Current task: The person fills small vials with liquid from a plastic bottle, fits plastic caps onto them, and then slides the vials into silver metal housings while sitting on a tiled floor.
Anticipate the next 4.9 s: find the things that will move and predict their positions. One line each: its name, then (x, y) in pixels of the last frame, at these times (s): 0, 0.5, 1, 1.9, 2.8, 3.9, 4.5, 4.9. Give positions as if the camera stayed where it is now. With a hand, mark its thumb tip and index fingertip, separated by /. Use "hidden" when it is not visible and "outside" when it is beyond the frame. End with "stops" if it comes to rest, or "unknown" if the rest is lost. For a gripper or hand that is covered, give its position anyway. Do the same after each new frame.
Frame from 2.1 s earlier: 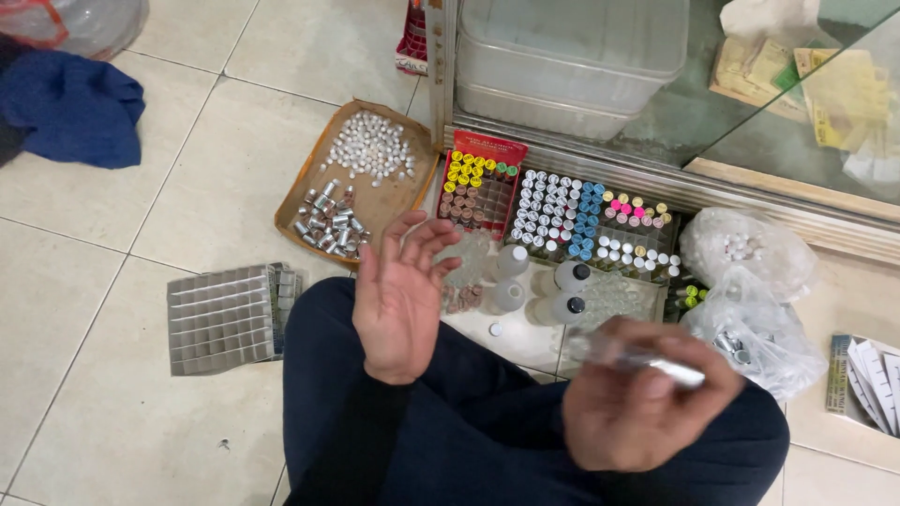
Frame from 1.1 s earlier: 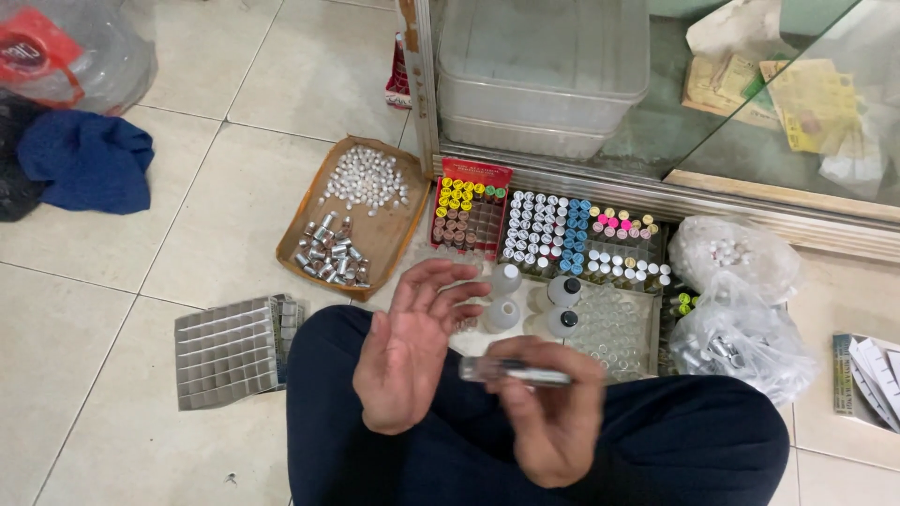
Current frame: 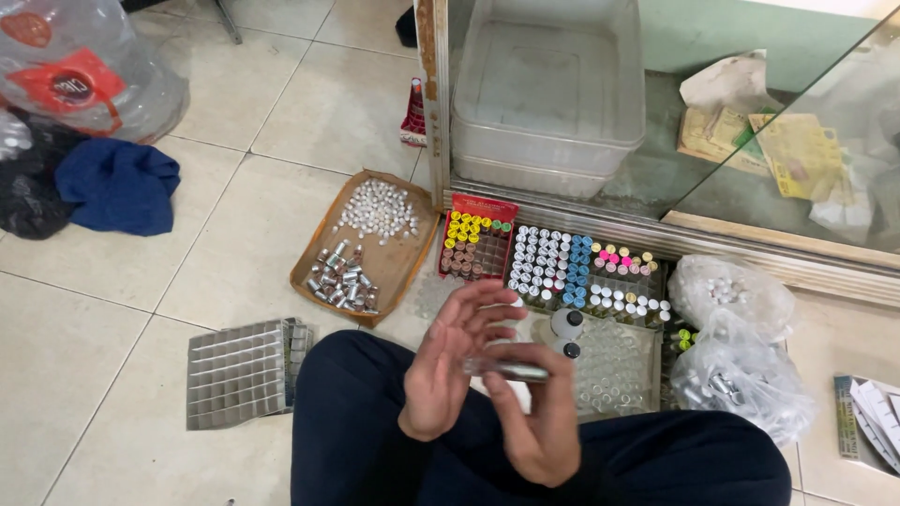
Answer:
small glass vial with silver cap: (503, 370) (609, 381) (555, 386) (502, 369) (624, 373) (643, 379) (503, 374) (546, 369)
left hand: (436, 324)/(499, 292) (413, 331)/(463, 290) (412, 320)/(470, 284) (433, 324)/(487, 293) (399, 311)/(457, 276) (398, 312)/(451, 276) (428, 322)/(486, 294) (423, 317)/(476, 283)
right hand: (501, 383)/(519, 355) (582, 390)/(616, 377) (546, 393)/(575, 376) (495, 380)/(509, 354) (583, 370)/(614, 361) (597, 372)/(643, 366) (491, 382)/(509, 356) (534, 376)/(547, 356)

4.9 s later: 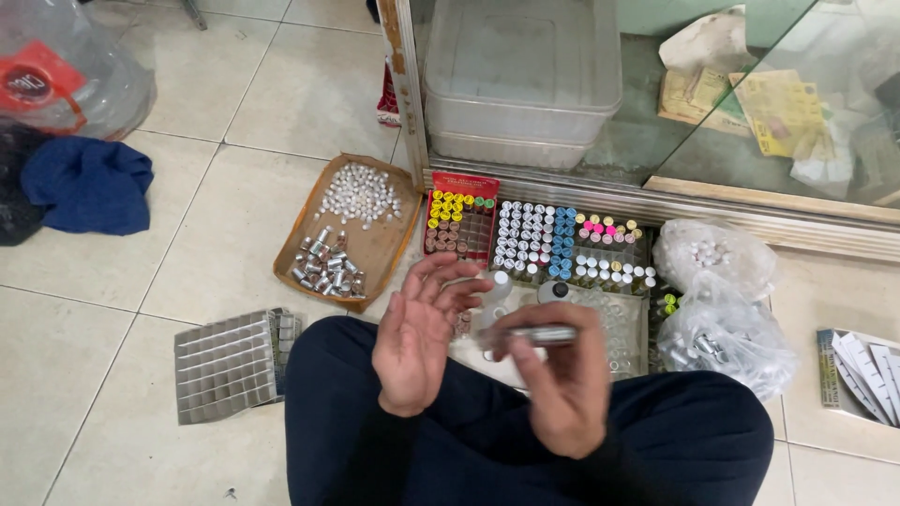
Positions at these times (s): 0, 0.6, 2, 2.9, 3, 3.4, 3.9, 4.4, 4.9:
small glass vial with silver cap: (526, 336) (454, 346) (564, 355) (497, 339) (606, 325) (608, 320) (466, 338) (547, 310) (597, 326)
left hand: (399, 292)/(453, 255) (395, 291)/(463, 265) (412, 289)/(466, 269) (409, 291)/(458, 275) (406, 293)/(451, 275) (397, 287)/(448, 272) (413, 286)/(467, 272) (400, 293)/(448, 272) (410, 293)/(463, 271)
right hand: (513, 344)/(526, 323) (485, 357)/(506, 335) (533, 353)/(550, 334) (491, 343)/(501, 325) (576, 330)/(602, 313) (578, 320)/(594, 302) (484, 341)/(493, 324) (531, 320)/(540, 301) (566, 321)/(574, 302)

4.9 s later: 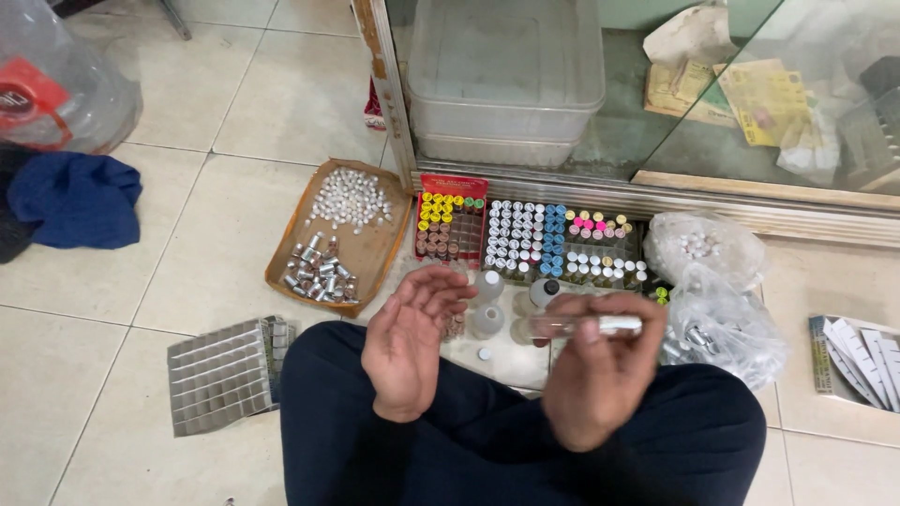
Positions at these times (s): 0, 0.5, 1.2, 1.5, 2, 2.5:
small glass vial with silver cap: (584, 326) (453, 339) (463, 342) (594, 328) (447, 346) (461, 311)
left hand: (398, 300)/(450, 275) (410, 303)/(460, 277) (401, 298)/(456, 268) (393, 303)/(447, 273) (396, 302)/(448, 284) (431, 305)/(448, 294)
right hand: (552, 322)/(561, 303) (445, 349)/(466, 317) (484, 339)/(500, 317) (550, 326)/(573, 308) (433, 353)/(451, 330) (471, 309)/(459, 298)

